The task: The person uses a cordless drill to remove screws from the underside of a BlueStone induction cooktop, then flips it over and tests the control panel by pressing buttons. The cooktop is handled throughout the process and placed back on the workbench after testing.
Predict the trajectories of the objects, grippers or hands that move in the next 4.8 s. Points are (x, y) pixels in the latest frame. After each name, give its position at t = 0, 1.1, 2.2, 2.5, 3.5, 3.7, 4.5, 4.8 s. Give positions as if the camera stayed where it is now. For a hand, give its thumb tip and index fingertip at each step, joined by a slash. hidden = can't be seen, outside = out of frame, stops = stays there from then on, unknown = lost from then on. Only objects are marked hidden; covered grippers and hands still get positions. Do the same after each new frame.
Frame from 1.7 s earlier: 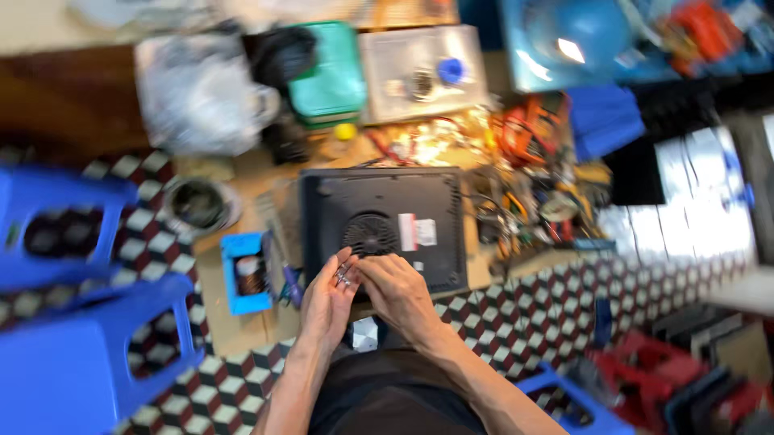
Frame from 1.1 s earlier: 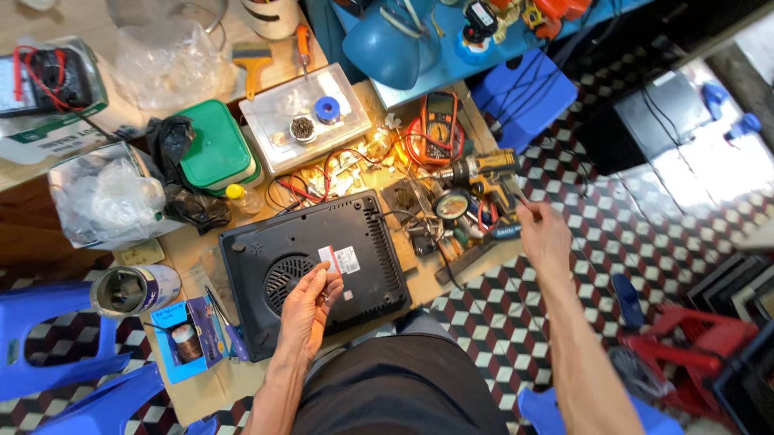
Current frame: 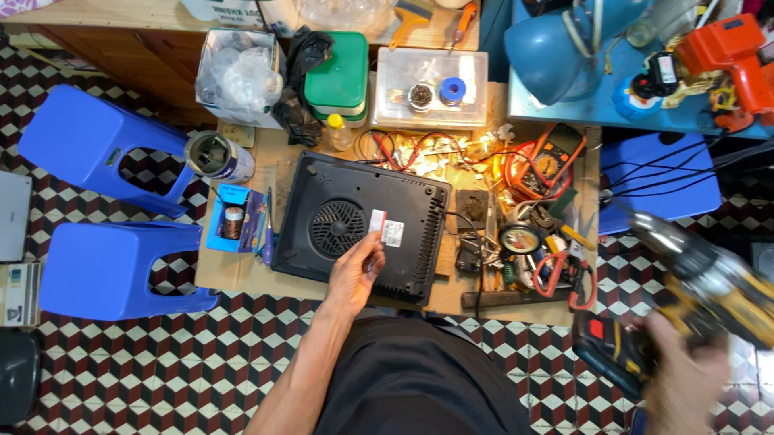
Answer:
yellow and black cordless drill: (708, 302) (433, 347) (382, 422) (397, 423) (423, 388) (430, 378) (439, 357) (442, 354)
handful of small screws: hidden (317, 244) (381, 317) hidden hidden hidden (292, 241) (290, 240)
left hand: (371, 238)/(378, 237) (324, 209)/(338, 217) (402, 299)/(410, 310) (419, 321)/(422, 331) (365, 270)/(372, 277) (357, 259)/(364, 264) (302, 220)/(310, 223) (300, 217)/(308, 222)
right hand: (652, 320)/(670, 308) (371, 343)/(380, 337) (355, 414)/(372, 418) outside/(379, 404) (396, 378)/(414, 381) (399, 375)/(408, 393) (404, 354)/(419, 361) (405, 352)/(426, 353)

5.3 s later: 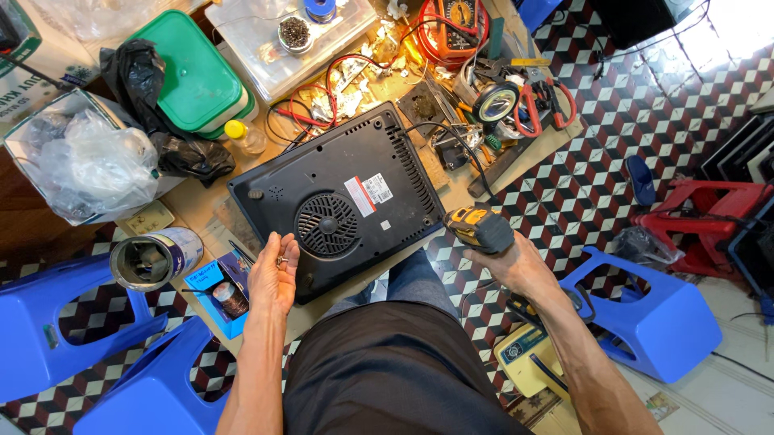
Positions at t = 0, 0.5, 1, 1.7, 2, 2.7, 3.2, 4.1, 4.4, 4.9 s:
yellow and black cordless drill: (480, 230) (495, 215) (411, 237) (392, 241) (387, 208) (366, 151) (333, 133) (330, 130) (332, 122) (318, 94)
handful of small screws: (282, 260) (297, 248) (292, 247) (315, 201) (323, 189) (292, 223) (291, 226) (284, 236) (274, 253) (285, 266)
left hand: (273, 236)/(278, 237) (286, 224)/(294, 221) (272, 219)/(288, 222) (307, 168)/(323, 173) (319, 160)/(330, 160) (278, 199)/(294, 196) (273, 199)/(294, 197) (268, 219)/(286, 207) (258, 235)/(269, 224) (273, 246)/(281, 233)
right hand: (466, 254)/(475, 240) (484, 250)/(486, 212) (398, 279)/(395, 257) (396, 262)/(386, 196) (384, 231)/(379, 173) (359, 178)/(364, 165) (328, 159)/(334, 129) (331, 152)/(338, 123) (339, 148)/(346, 119) (336, 125)/(331, 93)

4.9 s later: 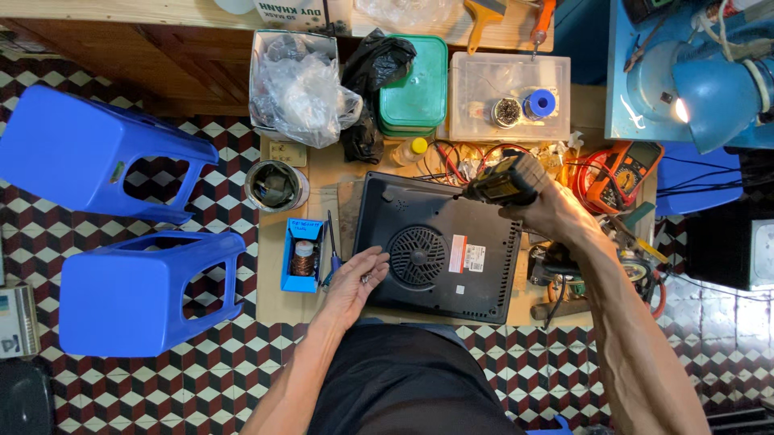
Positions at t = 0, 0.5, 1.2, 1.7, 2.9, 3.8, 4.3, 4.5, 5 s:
yellow and black cordless drill: (502, 184) (495, 324) (492, 313) (488, 303) (415, 184) (397, 152) (399, 152) (398, 154) (400, 144)
handful of small screws: (365, 278) (383, 266) (369, 260) (361, 248) hidden hidden hidden hidden (340, 299)
left hand: (371, 257)/(378, 250) (385, 245)/(394, 240) (372, 231)/(380, 237) (373, 222)/(384, 226) (368, 233)/(379, 234) (365, 231)/(378, 232) (365, 231)/(379, 231) (360, 252)/(375, 248) (334, 281)/(349, 269)
right hand: (501, 215)/(509, 189) (468, 344)/(474, 316) (460, 335)/(471, 309) (471, 336)/(465, 316) (401, 210)/(409, 201) (393, 182)/(391, 165) (402, 183)/(406, 171) (404, 185)/(401, 171) (403, 165)/(403, 153)

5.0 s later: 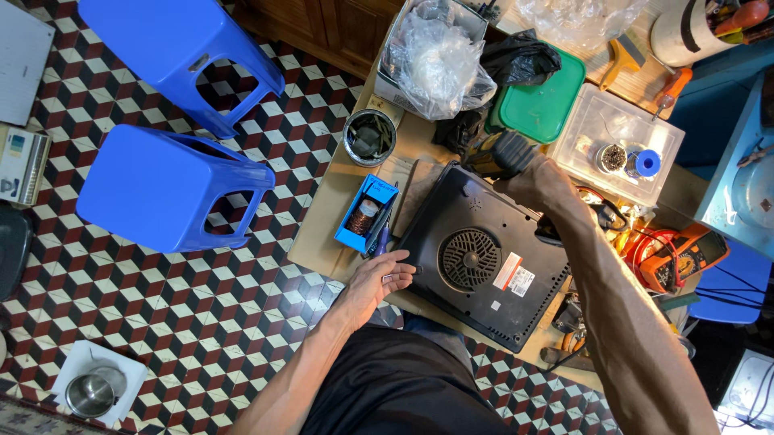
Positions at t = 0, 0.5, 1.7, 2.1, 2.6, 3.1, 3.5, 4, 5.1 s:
yellow and black cordless drill: (502, 157) (526, 267) (409, 432) (389, 378) (389, 360) (376, 343) (401, 343) (403, 342) (398, 330)
handful of small screws: (388, 279) (382, 293) (362, 320) hidden hidden hidden hidden hidden hidden
left hand: (391, 260)/(405, 254) (384, 267)/(394, 269) (385, 304)/(387, 311) (383, 284)/(390, 288) (385, 285)/(392, 291) (383, 283)/(392, 292) (378, 281)/(385, 286) stops
right hand: (498, 178)/(499, 166) (509, 293)/(515, 262) outside/(431, 394) (380, 396)/(414, 351) (381, 378)/(415, 336) (376, 365)/(406, 321) (390, 366)/(419, 323) (391, 361)/(418, 319) (395, 356)/(416, 305)

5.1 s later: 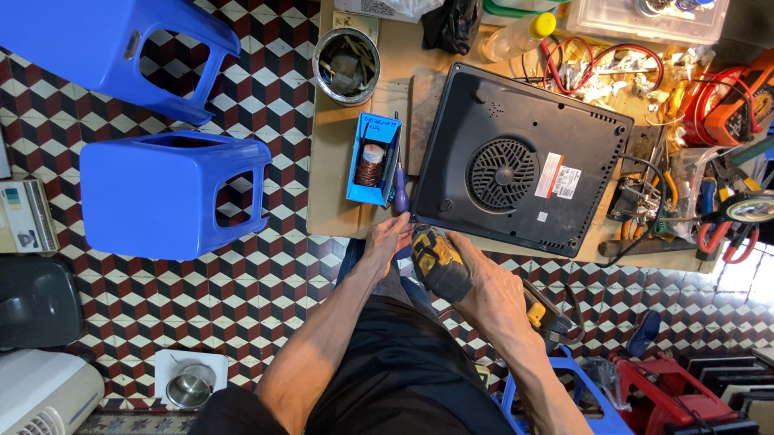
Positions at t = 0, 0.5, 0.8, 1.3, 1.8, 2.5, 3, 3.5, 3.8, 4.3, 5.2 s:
yellow and black cordless drill: (441, 263) (455, 268) (515, 333) (524, 376) (532, 385) (525, 371) (523, 355) (519, 326) (525, 311) (544, 295) (541, 285)
left hand: (408, 212)/(414, 215) (398, 216)/(409, 220) (410, 240)/(422, 233) (449, 243)/(451, 241) (495, 252)/(494, 255) (497, 242)/(493, 255) (493, 251)/(498, 264) (488, 248)/(493, 261) (489, 248)/(494, 260) (489, 250)/(494, 256) (463, 235)/(466, 230)
right hand: (446, 290)/(453, 232) (472, 300)/(471, 235) (491, 352)/(507, 326) (495, 391)/(504, 373) (504, 396)/(510, 377) (510, 382)/(556, 346) (511, 369)/(557, 334) (508, 345)/(550, 310) (516, 337)/(554, 295) (528, 313)/(561, 279) (535, 304)/(560, 267)

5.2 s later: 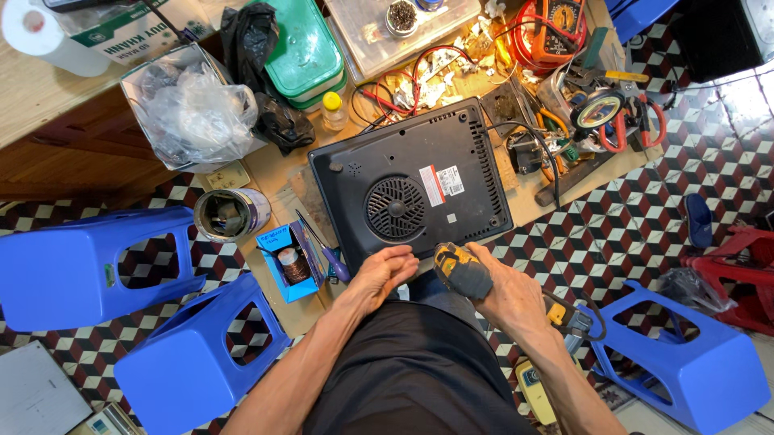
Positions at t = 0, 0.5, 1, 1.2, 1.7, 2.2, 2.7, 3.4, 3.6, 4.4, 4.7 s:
yellow and black cordless drill: (462, 271) (464, 266) (499, 300) (499, 306) (503, 303) (499, 292) (518, 186) (528, 136) (530, 129) (521, 110) (521, 99)
left hand: (404, 258)/(408, 251) (371, 238)/(380, 236) (394, 225)/(403, 226) (407, 217)/(417, 223) (408, 211)/(416, 220) (426, 181)/(434, 187) (471, 135)/(481, 132) (448, 162)/(439, 138) (449, 163)/(440, 137) (443, 160)/(441, 135) (436, 168)/(440, 137)
right hand: (467, 291)/(468, 246) (473, 283)/(471, 242) (489, 324)/(496, 280) (482, 333)/(490, 311) (486, 331)/(491, 314) (485, 305)/(509, 244) (506, 211)/(540, 154) (515, 156)/(523, 151) (518, 147)/(523, 142) (515, 129)/(528, 116) (510, 120)/(522, 112)

